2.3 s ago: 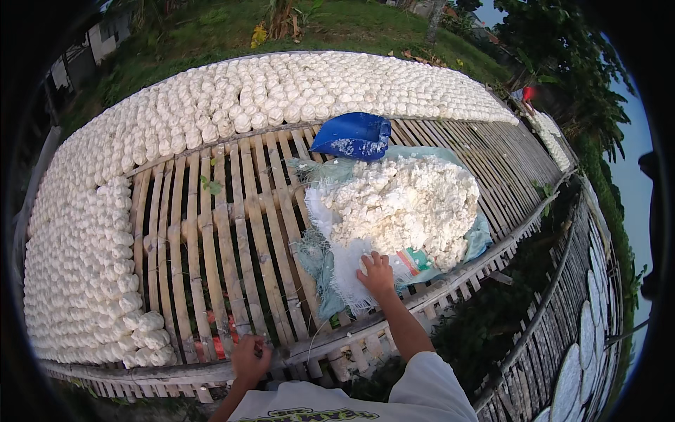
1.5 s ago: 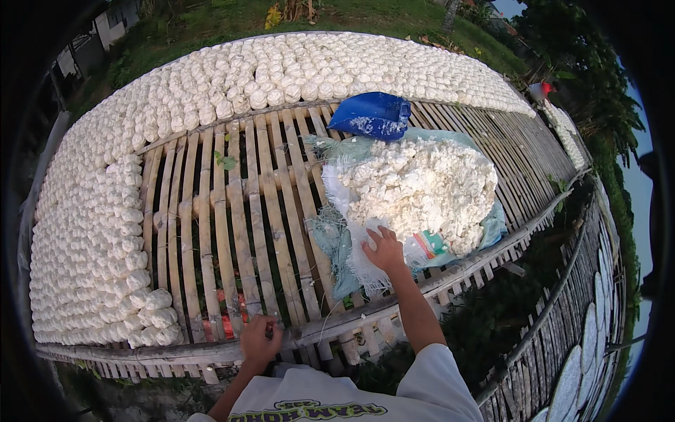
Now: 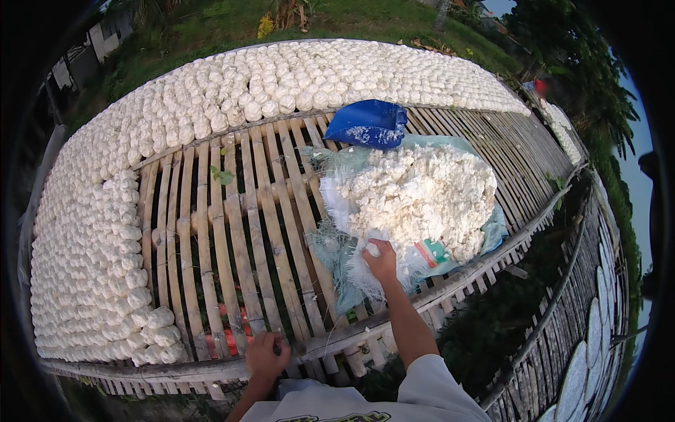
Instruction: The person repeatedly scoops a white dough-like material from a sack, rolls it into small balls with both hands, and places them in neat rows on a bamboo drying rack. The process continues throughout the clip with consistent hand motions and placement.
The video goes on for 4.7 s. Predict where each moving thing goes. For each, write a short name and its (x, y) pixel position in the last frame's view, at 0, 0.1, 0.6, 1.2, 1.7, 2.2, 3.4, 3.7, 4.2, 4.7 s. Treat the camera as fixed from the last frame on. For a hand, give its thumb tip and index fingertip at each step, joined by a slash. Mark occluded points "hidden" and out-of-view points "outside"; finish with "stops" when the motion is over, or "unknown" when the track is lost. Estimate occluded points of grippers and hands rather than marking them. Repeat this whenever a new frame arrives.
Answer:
white dough ball: (373, 249) (393, 253) (299, 327) (260, 333) (235, 344) (192, 348) (143, 302) (134, 296) hidden hidden
left hand: (283, 345)/(278, 339) (281, 343)/(275, 333) (285, 292)/(310, 283) (241, 294)/(275, 291) (220, 303)/(254, 299) (182, 333)/(199, 309) (160, 361)/(157, 356) (159, 355)/(154, 350) (302, 345)/(295, 327) (306, 345)/(296, 329)
right hand: (366, 251)/(372, 241) (390, 240)/(396, 235) (310, 318)/(318, 290) (253, 327)/(257, 300) (226, 338)/(225, 320) (197, 358)/(191, 328) (139, 288)/(140, 273) (169, 247)/(167, 236) (416, 222)/(422, 213) (393, 240)/(405, 226)

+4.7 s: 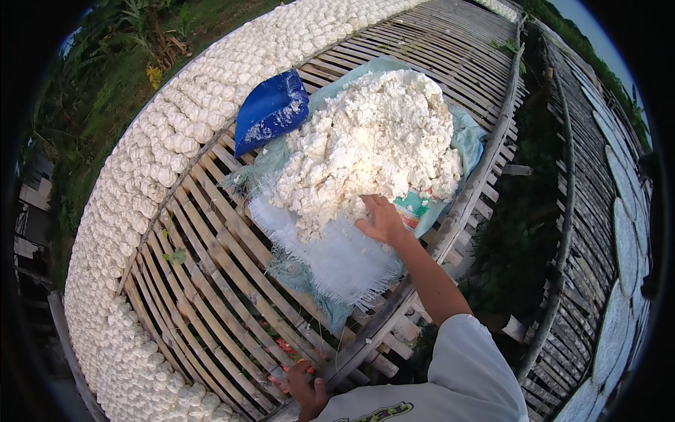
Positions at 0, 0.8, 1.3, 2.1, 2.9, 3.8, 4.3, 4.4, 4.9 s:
left hand: (321, 377)/(308, 364) (325, 373)/(316, 363) (327, 373)/(317, 363) (328, 373)/(320, 365) stops
right hand: (358, 219)/(363, 194) (362, 199)/(367, 184) (330, 230)/(341, 215) (335, 229)/(340, 212) (352, 222)/(357, 201) (329, 219)/(332, 188) (331, 230)/(342, 203) (333, 225)/(343, 198) (344, 208)/(354, 201)

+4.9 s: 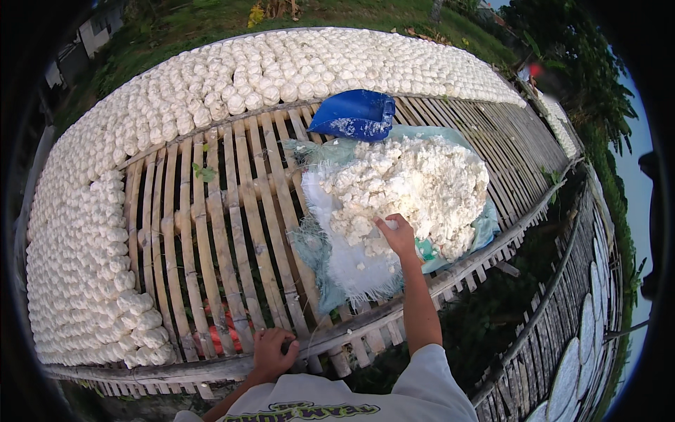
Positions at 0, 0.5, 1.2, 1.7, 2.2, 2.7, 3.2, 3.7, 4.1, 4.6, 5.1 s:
white dough ball: (391, 226) (402, 230) (288, 289) (262, 315) (255, 345) (253, 328) (245, 336) (231, 346) (222, 336) (190, 316) (198, 287)
left hand: (295, 345)/(291, 340) (293, 327)/(293, 325) (271, 275)/(297, 278) (240, 285)/(274, 277) (233, 296)/(270, 298) (219, 300)/(251, 292) (220, 302)/(259, 297) (213, 332)/(237, 311) (194, 305)/(223, 290) (175, 304)/(193, 286) (174, 353)/(162, 347)
right hand: (376, 222)/(383, 222) (398, 220)/(395, 216) (281, 286)/(282, 272) (245, 325)/(247, 306) (230, 348)/(226, 332) (231, 340)/(234, 312) (229, 341)/(228, 325) (219, 348)/(220, 327) (207, 344)/(205, 326) (188, 329)/(184, 303) (189, 270)/(192, 272)

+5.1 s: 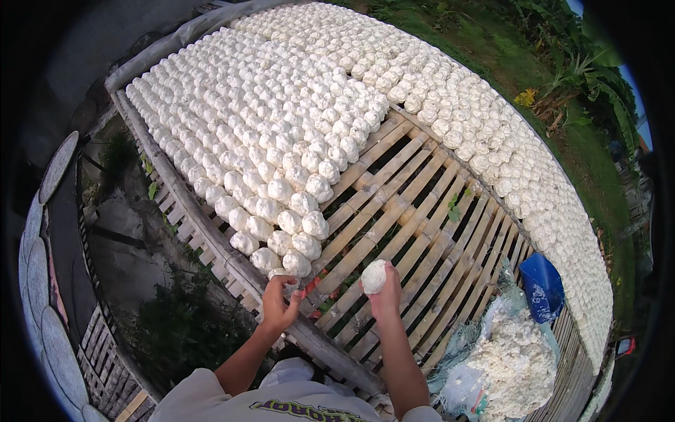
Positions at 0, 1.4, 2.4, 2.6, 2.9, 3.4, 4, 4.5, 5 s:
white dough ball: (374, 277) hidden hidden hidden hidden hidden hidden (328, 211) (328, 211)
white dough ball: hidden hidden hidden hidden hidden (479, 376) (469, 383) (437, 383) (424, 375)
left hand: (303, 297)/(297, 280) (358, 353)/(359, 349) (364, 352)/(364, 347) (363, 352)/(364, 347) (364, 352)/(365, 347) (365, 351)/(365, 346) (369, 352)/(370, 348) (447, 355)/(453, 365) (433, 345)/(445, 361)
right hand: (388, 263)/(381, 261) (472, 353)/(478, 352) (486, 356)/(485, 352) (485, 365)/(484, 357) (460, 356)/(466, 354) (476, 368)/(491, 368) (479, 377)/(479, 371) (460, 391)/(466, 380) (428, 373)/(438, 366)

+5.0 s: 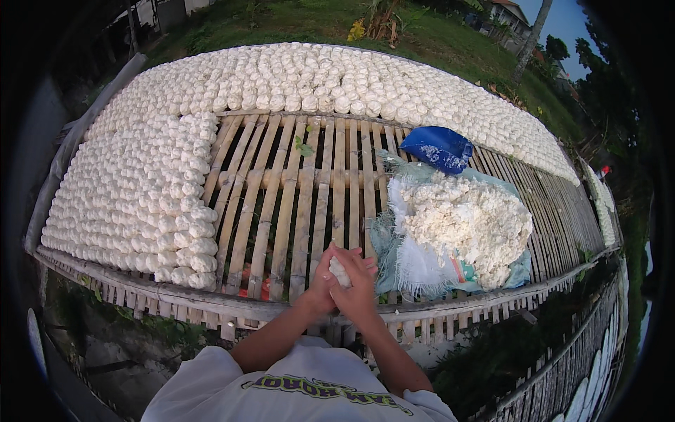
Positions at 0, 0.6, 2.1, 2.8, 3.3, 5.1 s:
white dough ball: (340, 271) (322, 265) (249, 264) (236, 199) (206, 200) (206, 200)
left hand: (331, 243)/(360, 251) (305, 240)/(337, 239) (243, 248)/(267, 243) (212, 285)/(202, 280) (212, 285)/(203, 283) (379, 288)/(368, 291)
right hand: (339, 265)/(342, 254) (308, 267)/(319, 242) (249, 275)/(252, 245) (233, 191)/(238, 190) (217, 209)/(218, 195) (440, 223)/(452, 215)

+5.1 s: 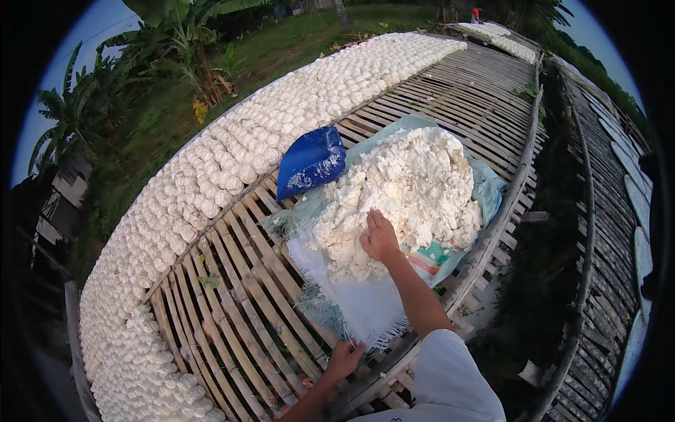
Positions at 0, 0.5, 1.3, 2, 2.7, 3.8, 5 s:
white dough ball: hidden hidden hidden hidden (391, 284) (379, 283) (299, 388)
left hand: (363, 345)/(359, 353) (364, 344)/(360, 352) (366, 343)/(362, 351) (368, 342)/(366, 350) (372, 343)/(369, 348) (319, 317)/(334, 312) (260, 368)/(297, 355)
right hand: (367, 234)/(372, 214) (365, 251)/(373, 234) (372, 255)/(386, 242) (362, 274)/(369, 260) (385, 291)/(388, 283) (386, 266)/(375, 261) (279, 393)/(270, 373)

